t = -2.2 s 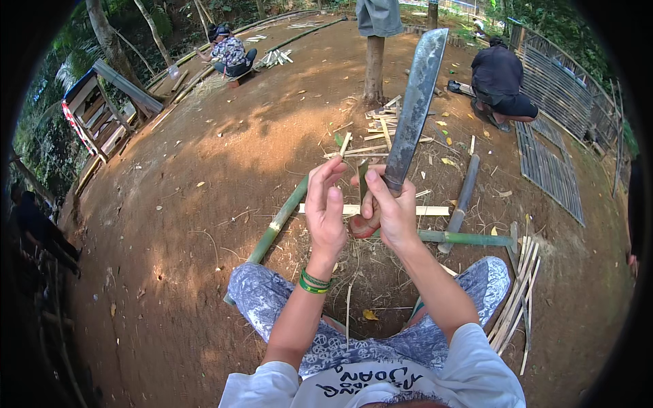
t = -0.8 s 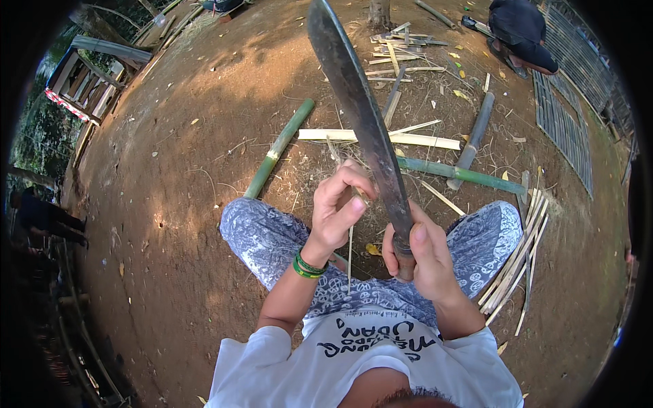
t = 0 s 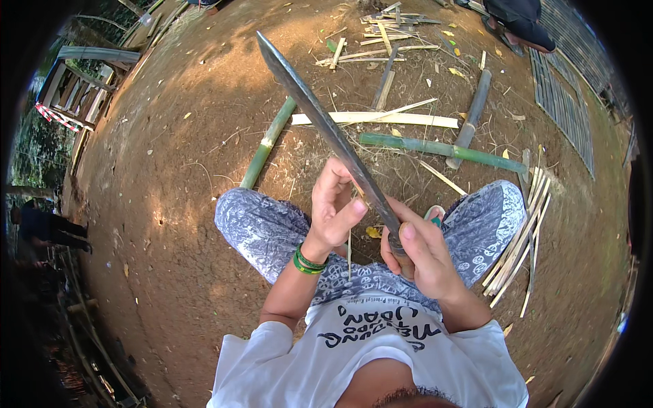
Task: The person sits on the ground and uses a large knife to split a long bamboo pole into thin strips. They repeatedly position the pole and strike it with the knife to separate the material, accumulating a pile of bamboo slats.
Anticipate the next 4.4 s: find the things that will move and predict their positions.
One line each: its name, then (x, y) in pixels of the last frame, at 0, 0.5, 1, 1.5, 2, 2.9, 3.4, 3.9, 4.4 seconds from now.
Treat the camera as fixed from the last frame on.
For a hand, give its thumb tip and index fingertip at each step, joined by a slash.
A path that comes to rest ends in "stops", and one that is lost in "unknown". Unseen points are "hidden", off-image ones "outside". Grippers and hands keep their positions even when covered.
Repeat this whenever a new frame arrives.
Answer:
large machete with wooden handle: (337, 141) (306, 188) (296, 211) (297, 212) (307, 192) (353, 140) (361, 122) (371, 107) (377, 108)
bamboo strip with green skin: (352, 184) (346, 176) (346, 178) (347, 180) (348, 179) (355, 172) (364, 165) (364, 155) (365, 155)
left hand: (366, 206)/(358, 181) (371, 235)/(358, 205) (369, 245)/(355, 211) (370, 242)/(358, 213) (376, 229)/(359, 211) (389, 204)/(372, 183) (398, 188)/(381, 172) (399, 175)/(382, 160) (405, 188)/(386, 151)
right hand: (403, 223)/(373, 193) (386, 264)/(373, 219) (378, 275)/(375, 225) (379, 276)/(375, 227) (388, 261)/(373, 220) (405, 220)/(388, 194) (414, 205)/(395, 180) (416, 193)/(396, 170) (417, 190)/(398, 170)

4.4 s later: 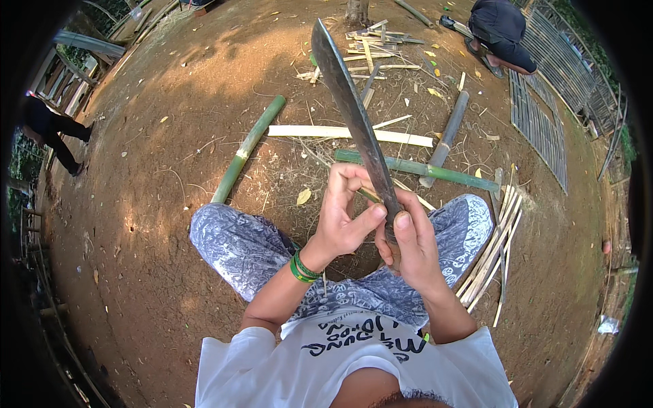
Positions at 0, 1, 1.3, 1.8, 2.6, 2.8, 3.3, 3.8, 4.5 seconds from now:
large machete with wooden handle: (362, 133) (324, 162) (314, 161) (308, 168) (302, 165) (305, 165) (295, 162) (310, 149) (294, 159)
bamboo strip with green skin: (347, 178) (352, 220) (344, 217) (343, 218) (335, 205) (337, 206) (331, 190) (338, 207) (319, 201)
left hand: (385, 212)/(367, 174) (370, 233)/(357, 227) (362, 236)/(337, 222) (357, 231)/(339, 227) (362, 229)/(345, 220) (361, 233)/(343, 225) (352, 227)/(325, 229) (360, 229)/(328, 203) (345, 223)/(323, 217)
right hand: (397, 214)/(378, 193) (383, 240)/(363, 216) (375, 244)/(351, 220) (376, 239)/(352, 219) (371, 231)/(354, 207) (369, 233)/(352, 205) (364, 230)/(342, 210) (369, 226)/(345, 206) (363, 225)/(340, 213)

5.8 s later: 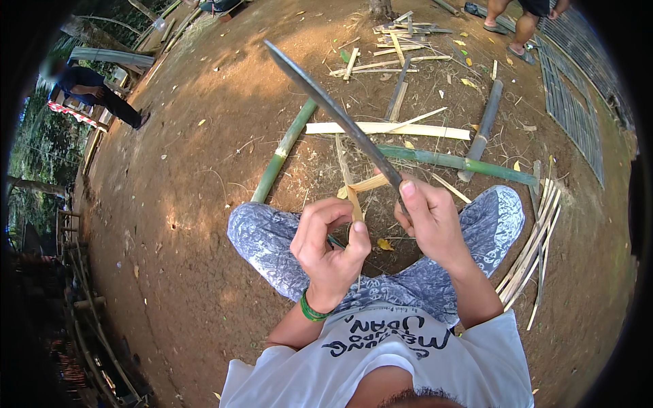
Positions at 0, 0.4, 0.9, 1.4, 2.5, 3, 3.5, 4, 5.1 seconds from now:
large machete with wooden handle: (344, 119) (305, 190) (329, 164) (302, 192) (331, 131) (303, 159) (319, 156) (307, 154) (378, 168)
bamboo strip with green skin: (350, 187) (347, 188) (348, 193) (331, 196) (336, 176) (334, 175) (316, 171) hidden (318, 155)
left hand: (359, 218)/(345, 205) (361, 228)/(342, 222) (351, 224)/(338, 218) (322, 231)/(333, 232) (309, 232)/(333, 230) (290, 222)/(325, 223) (236, 212)/(280, 224) unknown
right hand: (401, 184)/(386, 185) (379, 232)/(370, 196) (371, 208)/(364, 190) (355, 220)/(358, 198) (371, 177)/(368, 191) (355, 204)/(356, 176) (348, 190)/(352, 182) (351, 194)/(348, 197) (377, 184)/(376, 200)

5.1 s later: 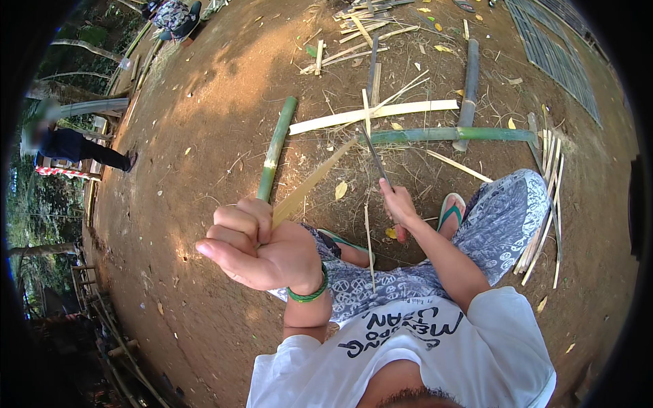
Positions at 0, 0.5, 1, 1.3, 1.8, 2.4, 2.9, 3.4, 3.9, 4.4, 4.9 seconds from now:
large machete with wooden handle: (377, 163) (381, 162) (399, 128) (375, 151) (349, 173) (355, 172) (365, 153) (385, 143) (381, 138) (379, 132) (391, 124)
bamboo strip with green skin: (304, 190) (319, 195) (321, 202) (338, 226) (365, 223) (365, 226) (375, 221) (386, 212) (392, 204) stops
thin pale bamboo sliver: (366, 114) (347, 142) stops
left hand: (194, 245)/(249, 252) (261, 259)/(271, 232) (278, 236)/(316, 209) (329, 252)/(349, 219) (387, 257)/(389, 227) (391, 259)/(390, 228) (403, 246)/(396, 222) (419, 231)/(411, 215) (422, 224)/(416, 211) (422, 223)/(413, 215) (427, 217)/(418, 206)
right hand: (379, 181)/(381, 197) (378, 201)/(381, 195) (452, 226)/(400, 202) (468, 261)/(394, 230) (454, 282)/(396, 233) (454, 277)/(399, 234) (462, 276)/(408, 231) (475, 263)/(421, 228) (470, 263)/(424, 213) (471, 254)/(420, 211) (469, 253)/(425, 214)

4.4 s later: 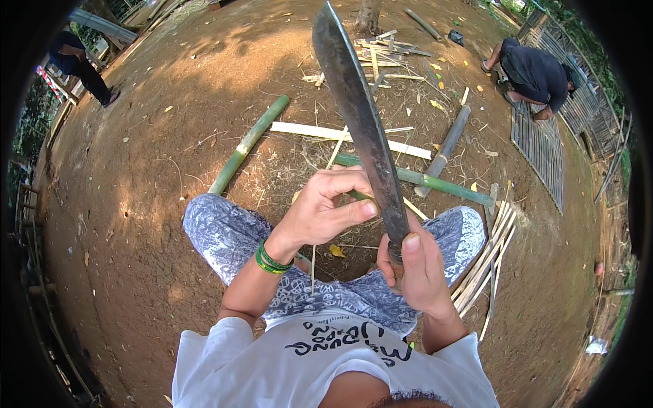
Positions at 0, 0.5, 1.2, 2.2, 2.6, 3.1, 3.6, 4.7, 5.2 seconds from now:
large machete with wooden handle: (368, 133) (378, 131) (384, 126) (385, 126) (388, 132) (392, 138) (392, 140) (381, 128) (392, 143)
bamboo strip with green skin: (353, 192) (355, 191) (355, 186) (357, 187) (357, 188) (366, 191) (369, 189) (369, 180) (366, 179)
left hand: (379, 210)/(372, 206) (383, 208)/(377, 200) (383, 202)/(377, 196) (385, 201)/(379, 197) (387, 201)/(382, 196) (396, 205)/(387, 201) (398, 203)/(389, 196) (395, 194)/(391, 186) (379, 188)/(368, 185)
right hand: (416, 233)/(378, 206) (414, 233)/(381, 210) (410, 229)/(383, 203) (405, 222)/(385, 191) (415, 219)/(384, 200) (425, 217)/(392, 203) (433, 209)/(397, 221) (419, 214)/(410, 182) (420, 203)/(400, 189)

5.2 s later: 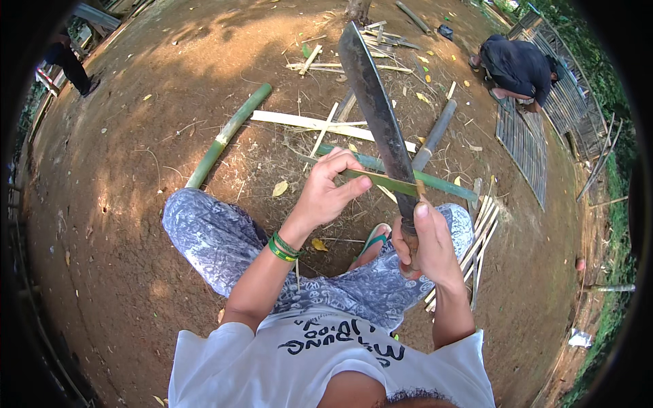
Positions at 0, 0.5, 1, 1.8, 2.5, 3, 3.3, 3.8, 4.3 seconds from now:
large machete with wooden handle: (388, 138) (359, 142) (346, 136) (353, 134) (343, 131) (310, 135) (305, 146) (297, 143) (307, 130)
bamboo strip with green skin: (357, 174) (355, 175) (353, 166) (356, 164) (356, 162) (345, 190) (318, 198) (316, 176) (312, 156)
left hand: (371, 185)/(358, 180) (376, 187)/(367, 179) (366, 176)/(353, 171) (362, 168)/(353, 165) (354, 160)/(348, 156) (375, 255)/(363, 193) (337, 260)/(328, 214) (296, 272)/(302, 217) (247, 220)/(274, 192)
right hand: (417, 203)/(393, 186) (397, 200)/(387, 226) (386, 203)/(388, 170) (383, 194)/(380, 180) (375, 186)/(375, 180) (345, 199)/(342, 197) (340, 189)/(335, 209) (332, 184)/(332, 164) (330, 163)/(325, 154)

